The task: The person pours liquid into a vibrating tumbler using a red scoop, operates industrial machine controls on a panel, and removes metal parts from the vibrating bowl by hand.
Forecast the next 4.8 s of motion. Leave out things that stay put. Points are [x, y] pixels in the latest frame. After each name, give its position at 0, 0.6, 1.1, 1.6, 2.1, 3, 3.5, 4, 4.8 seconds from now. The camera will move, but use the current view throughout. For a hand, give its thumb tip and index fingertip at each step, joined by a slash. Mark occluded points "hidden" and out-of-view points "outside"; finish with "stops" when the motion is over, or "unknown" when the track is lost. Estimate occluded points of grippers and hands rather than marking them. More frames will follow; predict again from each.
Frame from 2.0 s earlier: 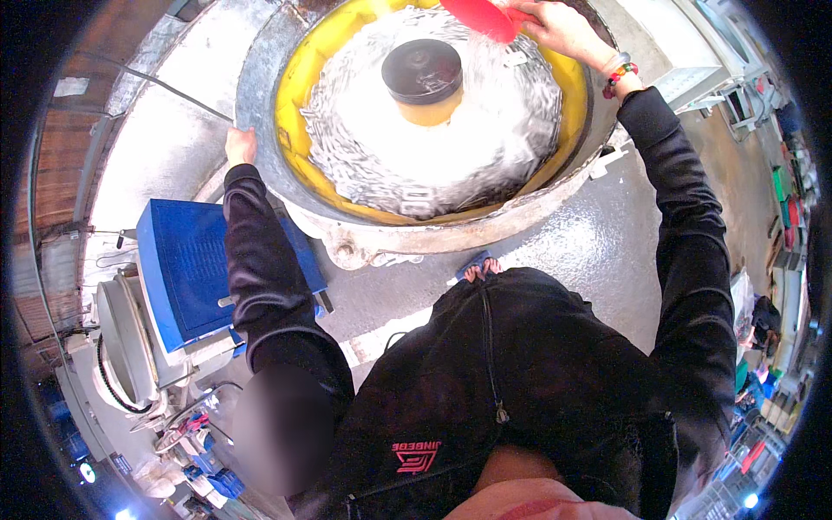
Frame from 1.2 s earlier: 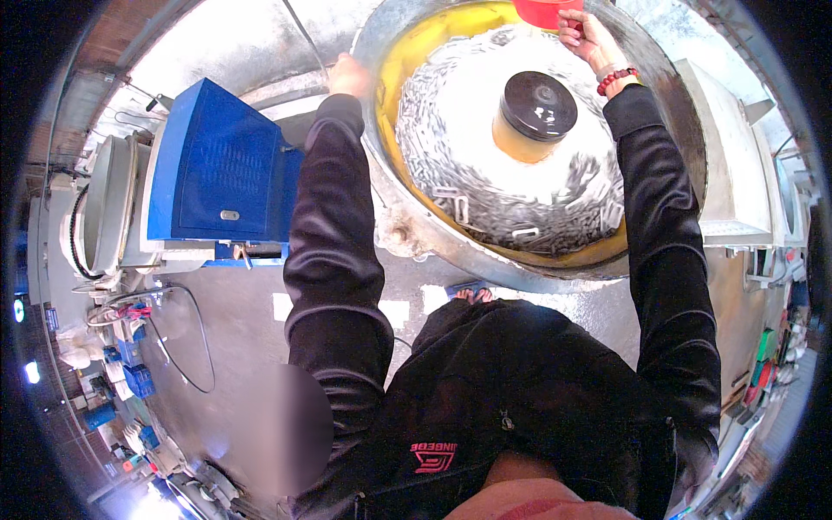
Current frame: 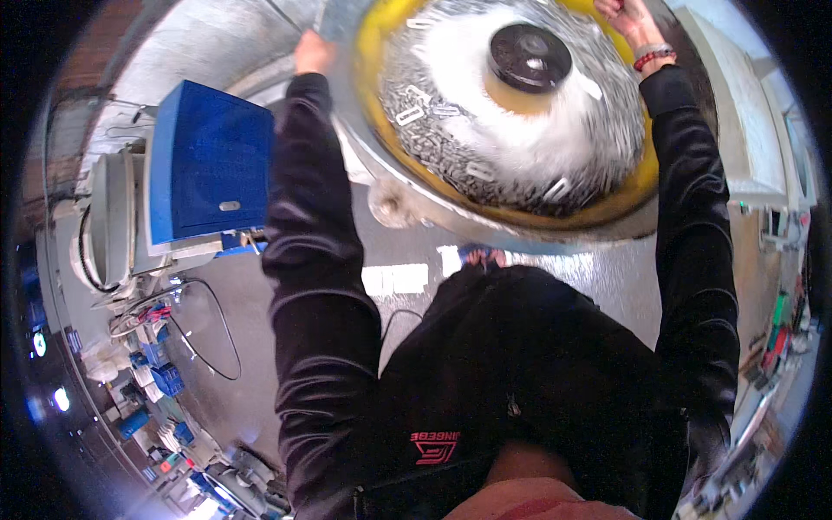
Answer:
red plastic scoop: outside [653, 58] outside outside outside outside outside outside outside
left hand: [339, 43]/[320, 40] [332, 41]/[313, 38] [339, 42]/[320, 38] [336, 44]/[330, 37] [349, 37]/[321, 36] [331, 43]/[325, 39] [343, 36]/[333, 31] [347, 35]/[341, 33] [340, 37]/[328, 30]
right hand: outside [688, 74]/[679, 46] outside outside outside outside outside [623, 9]/outside outside

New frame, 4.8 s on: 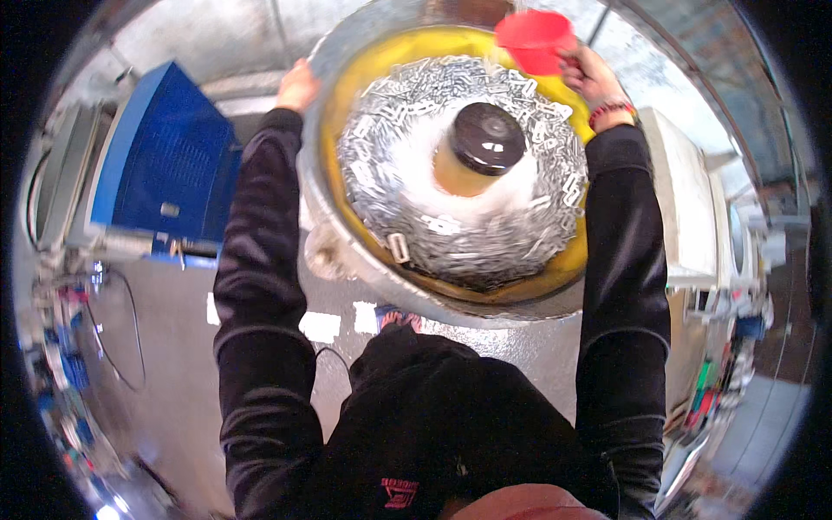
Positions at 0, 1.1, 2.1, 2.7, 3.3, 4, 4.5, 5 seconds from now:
red plastic scoop: [536, 40] [581, 107] [515, 63] [523, 73] [532, 73] [532, 71] [601, 135] [585, 114]
right hand: [557, 66]/[554, 65] [608, 131]/[605, 132] [545, 69]/[546, 72] [555, 95]/[555, 90] [555, 79]/[557, 85] [582, 77]/[575, 75] [635, 148]/[632, 130] [607, 115]/[603, 103]

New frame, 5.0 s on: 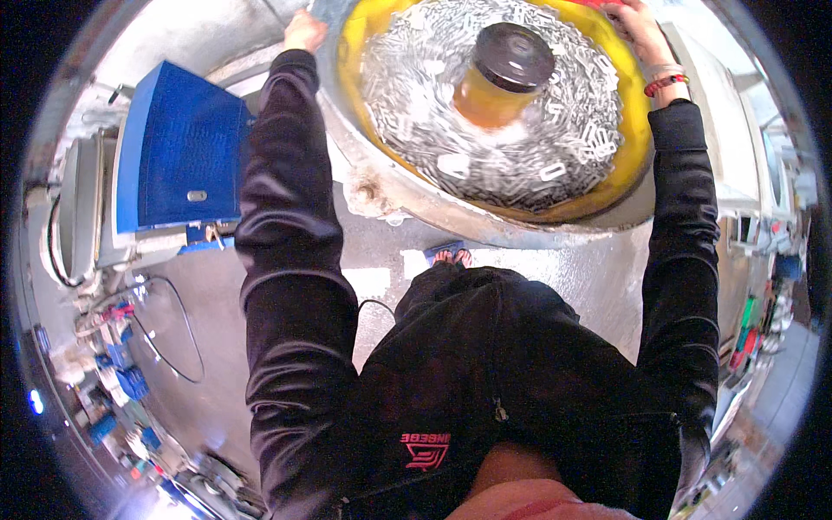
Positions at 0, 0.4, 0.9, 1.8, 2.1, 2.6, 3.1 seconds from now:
red plastic scoop: [593, 3] outside outside outside outside outside [622, 72]
left hand: [320, 24]/[306, 21] [321, 26]/[309, 20] [314, 30]/[299, 19] [330, 20]/[321, 11] [320, 29]/[308, 21] [315, 30]/[296, 24] [313, 25]/[300, 21]
right hand: [613, 2]/outside outside outside outside outside outside [658, 80]/[647, 71]

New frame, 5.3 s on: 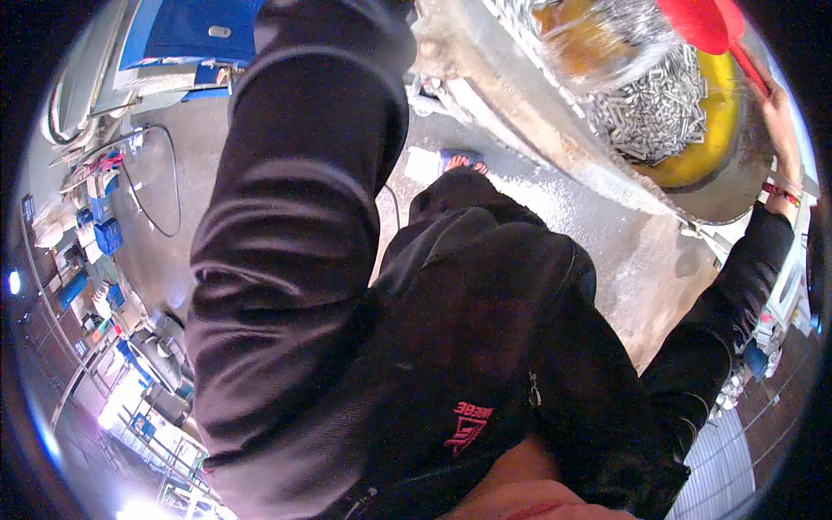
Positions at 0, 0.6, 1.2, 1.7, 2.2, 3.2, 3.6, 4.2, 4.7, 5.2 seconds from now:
red plastic scoop: [705, 22] hidden hidden [767, 114] [737, 101] hidden outside [729, 127] hidden hidden

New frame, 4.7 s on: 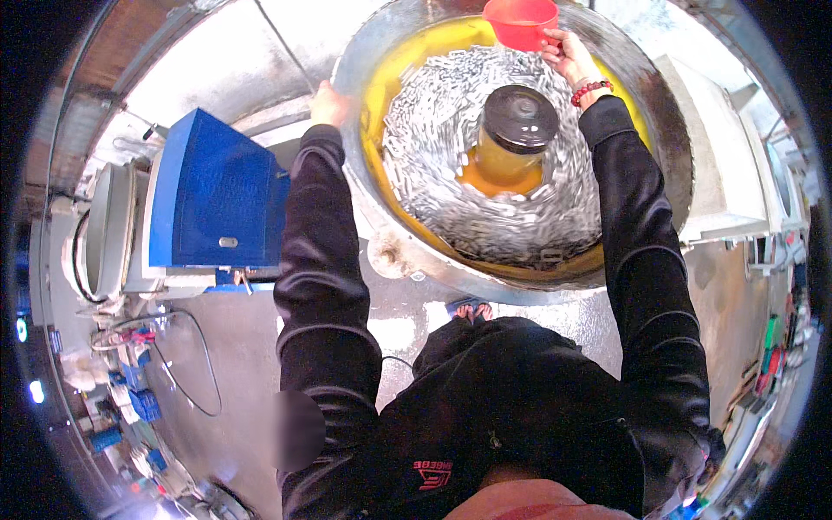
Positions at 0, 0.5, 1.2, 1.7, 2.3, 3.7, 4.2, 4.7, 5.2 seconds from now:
red plastic scoop: [521, 22] [566, 56] [632, 124] [598, 105] [515, 36] [705, 153] [752, 343] [638, 434] [690, 391]
left hand: [349, 97]/[329, 89] [349, 94]/[331, 85] [316, 89]/[302, 81] [335, 93]/[326, 89] [348, 96]/[341, 89] [309, 75]/[302, 64] [539, 305]/[538, 297] [573, 302]/[568, 298] [601, 277]/[595, 275]
right hand: [545, 31]/[547, 34] [559, 34]/[562, 38] [669, 129]/[662, 123] [636, 132]/[625, 107] [537, 36]/[537, 38] [682, 231]/[702, 200] [732, 348]/[729, 342] [626, 434]/[625, 432] [679, 375]/[679, 375]

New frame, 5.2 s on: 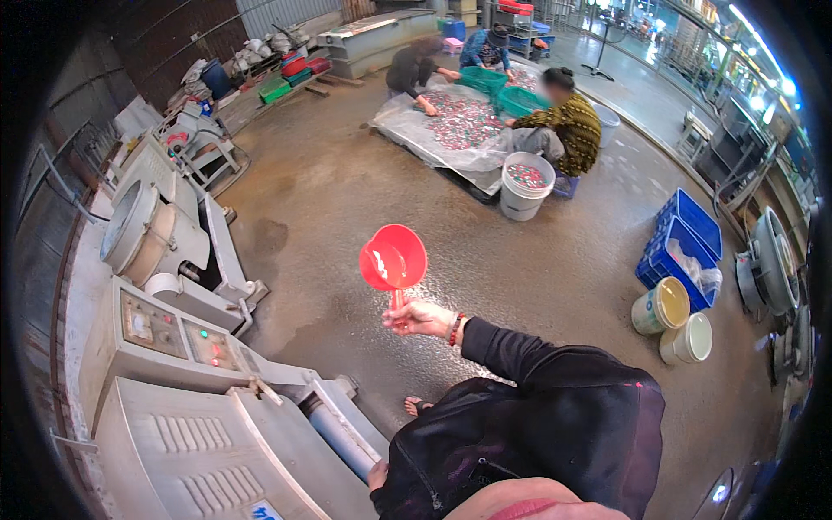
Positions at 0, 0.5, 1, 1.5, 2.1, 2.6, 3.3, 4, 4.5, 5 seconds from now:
red plastic scoop: [394, 259] [320, 245] [288, 222] [265, 230] [288, 221] [297, 223] [282, 261] [405, 440] [562, 408] [493, 426]
left hand: [381, 463]/[384, 462] [245, 428]/[249, 423] [212, 397]/[215, 395] [163, 345]/[176, 343] [169, 357]/[174, 347] [171, 360]/[173, 347] [216, 326]/[225, 325] [408, 423]/[402, 411] [546, 422]/[538, 416] [482, 436]/[473, 427]
right hand: [393, 314]/[392, 308] [300, 289]/[303, 285] [281, 249]/[281, 250] [262, 250]/[262, 252] [283, 243]/[284, 244] [295, 248]/[296, 249] [292, 280]/[295, 281] [343, 397]/[349, 398] [220, 326]/[229, 338] [216, 328]/[229, 346]

